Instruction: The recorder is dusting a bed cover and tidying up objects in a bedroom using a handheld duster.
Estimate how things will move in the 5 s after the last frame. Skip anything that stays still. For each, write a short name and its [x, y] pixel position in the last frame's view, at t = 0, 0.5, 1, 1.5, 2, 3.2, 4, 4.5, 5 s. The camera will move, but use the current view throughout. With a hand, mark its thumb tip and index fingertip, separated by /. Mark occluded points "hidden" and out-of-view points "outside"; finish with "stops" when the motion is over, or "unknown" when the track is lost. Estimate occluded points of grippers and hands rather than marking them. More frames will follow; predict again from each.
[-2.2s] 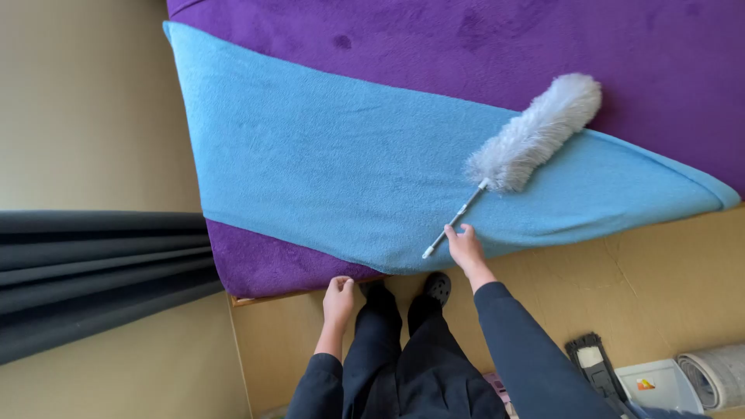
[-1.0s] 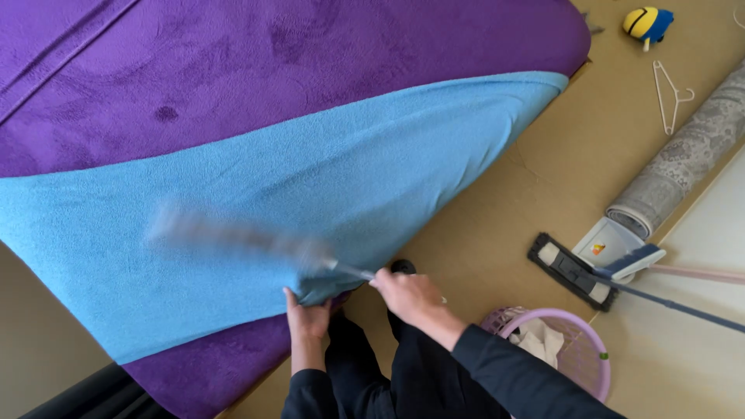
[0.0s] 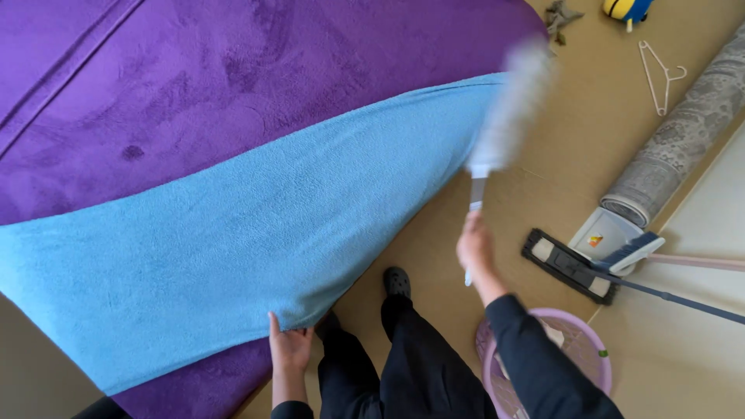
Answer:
fluffy grey-white duster: [504, 122] [466, 171] [453, 150] [296, 174] [123, 232] outside outside [55, 232] [91, 370]
light blue fleece blanket: [250, 227] [252, 221] [258, 226] [245, 233] [233, 244] [176, 273] [218, 260] [227, 243] [247, 243]
left hand: [270, 314]/[287, 305] [272, 310]/[287, 295] [275, 317]/[285, 315] [231, 347]/[208, 347] [132, 368]/[104, 382] [98, 365]/[117, 374] [198, 410]/[207, 407] [140, 389]/[150, 397] outside
right hand: [476, 211]/[468, 228] [453, 268]/[450, 278] [449, 262]/[451, 271] [349, 273]/[359, 276] [212, 302]/[234, 302] outside/[32, 256] [93, 297]/[110, 286] [169, 303]/[189, 298] [204, 354]/[221, 345]

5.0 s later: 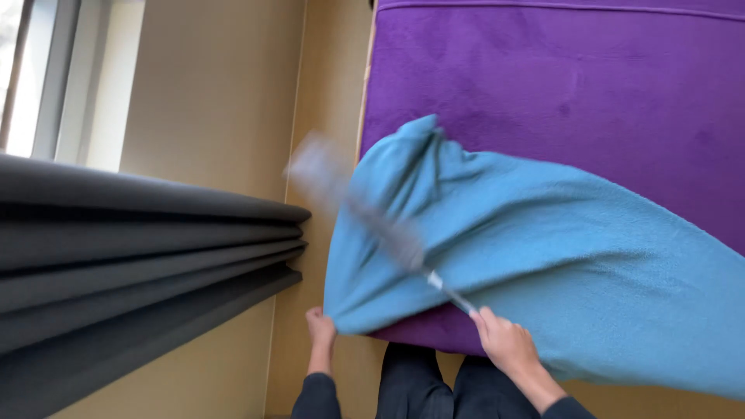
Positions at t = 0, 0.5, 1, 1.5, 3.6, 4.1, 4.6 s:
fluffy grey-white duster: [370, 219] [550, 204] outside [735, 346] [723, 323] [685, 314] [670, 337]
light blue fleece blanket: [530, 250] [568, 273] [565, 292] [527, 265] hidden [521, 242] [532, 248]
left hand: [327, 310]/[320, 307] [401, 208]/[359, 181] [334, 195]/[331, 192] [408, 250]/[420, 200] unknown
right hand: [479, 315]/[486, 319] [525, 334]/[518, 345] outside outside outside outside outside

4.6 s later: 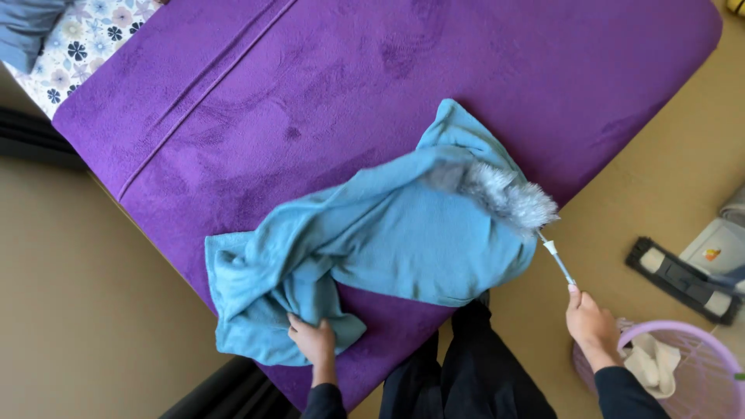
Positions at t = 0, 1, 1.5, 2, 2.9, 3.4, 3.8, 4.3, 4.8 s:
fluffy grey-white duster: [506, 198] [414, 212] [539, 200] [415, 251] [393, 237] [446, 215] [424, 255] [353, 208] [383, 112]
light blue fleece blanket: [367, 239] [369, 218] [384, 208] [373, 211] [355, 265] [364, 265] [371, 285] [362, 264] [355, 269]
left hand: [326, 313]/[290, 306] [406, 269]/[399, 244] [272, 215]/[281, 220] [333, 236]/[328, 232] [390, 309]/[377, 302] [420, 307]/[406, 300] [349, 321]/[328, 339] [345, 357]/[357, 373] [393, 352]/[395, 335]
right hand: [565, 286]/[567, 303] [512, 303]/[516, 310] [582, 308]/[585, 317] [512, 327]/[521, 338] [533, 291]/[541, 298] [562, 242]/[573, 251] [536, 238]/[558, 247] [464, 252]/[484, 259] [443, 220]/[460, 235]

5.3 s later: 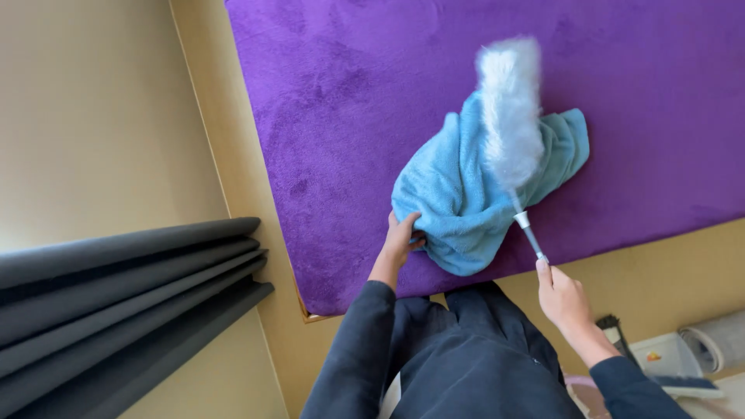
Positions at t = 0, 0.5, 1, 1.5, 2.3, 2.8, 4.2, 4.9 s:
fluffy grey-white duster: [512, 130] [519, 141] outside [642, 65] [642, 65] [642, 65] [442, 189] [440, 160]
light blue fleece blanket: [471, 192] [463, 178] [503, 181] [498, 189] [499, 121] [472, 146] [433, 101] [440, 106]
left hand: [415, 215]/[400, 210] [356, 181]/[356, 160] [487, 258]/[464, 244] [520, 292]/[499, 269] [398, 270]/[407, 249] [384, 271]/[357, 306] [434, 276]/[399, 262] [432, 228]/[425, 223]
right hand: [551, 264]/[552, 281] [590, 272]/[587, 294] [733, 180]/[714, 202] [541, 182]/[543, 177] [563, 205]/[553, 213] [631, 198]/[658, 188] [558, 185]/[569, 193] [566, 199]/[567, 201]

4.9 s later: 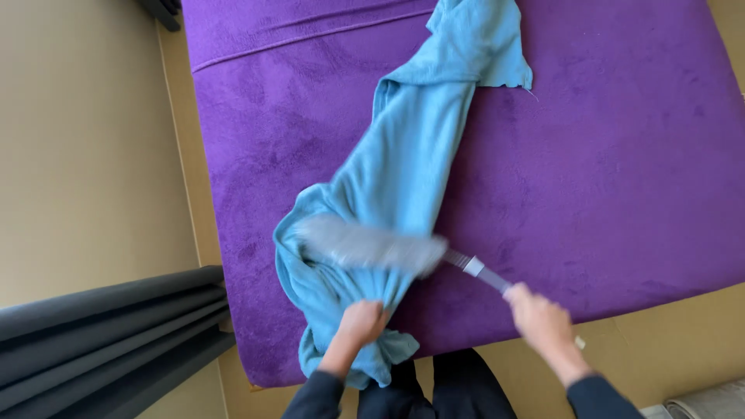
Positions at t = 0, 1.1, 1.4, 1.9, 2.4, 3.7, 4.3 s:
fluffy grey-white duster: [387, 249] [411, 214] [465, 127] [439, 124] [486, 142] [636, 137] [636, 137]
light blue fleece blanket: [396, 186] [369, 247] [358, 240] [376, 286] [367, 264] [425, 321] [471, 273]
left hand: [385, 310]/[380, 304] [372, 358]/[357, 344] [387, 317]/[378, 302] [386, 376]/[383, 375] [349, 355]/[345, 347] [445, 335]/[441, 316] [420, 248]/[410, 229]
right hand: [514, 294]/[517, 293] [522, 284]/[519, 283] [531, 231]/[529, 233] [495, 233]/[497, 236] [509, 272]/[509, 274] [593, 238]/[594, 241] [590, 300]/[551, 265]

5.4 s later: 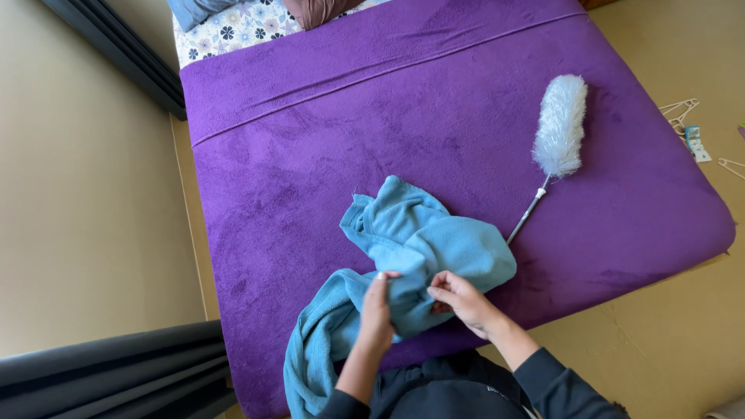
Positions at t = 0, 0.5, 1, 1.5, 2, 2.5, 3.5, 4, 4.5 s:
fluffy grey-white duster: [558, 137] [558, 137] [558, 137] [560, 138] [467, 114] [462, 119] [462, 119] [462, 119] [471, 111]
light blue fleece blanket: [402, 262] [409, 263] [368, 247] [302, 204] [302, 204] [302, 204] [299, 221] [252, 183] [318, 193]
purple plush bed cover: [425, 157] [425, 157] [425, 157] [425, 157] [437, 179] [440, 182] [442, 189] stops
left hand: [385, 278]/[401, 278] [340, 268]/[324, 256] [382, 235]/[381, 229] [523, 250]/[508, 226] [394, 187]/[374, 168] [497, 346]/[493, 307] [315, 313]/[297, 335] [218, 162]/[206, 151] [341, 219]/[327, 207]
right hand: [432, 285]/[432, 284] [532, 303]/[531, 305] [563, 305]/[558, 313] [580, 304]/[575, 311] [631, 272]/[607, 273] [615, 290]/[603, 296] [558, 280]/[556, 287] [399, 181]/[407, 175] [418, 179]/[428, 177]

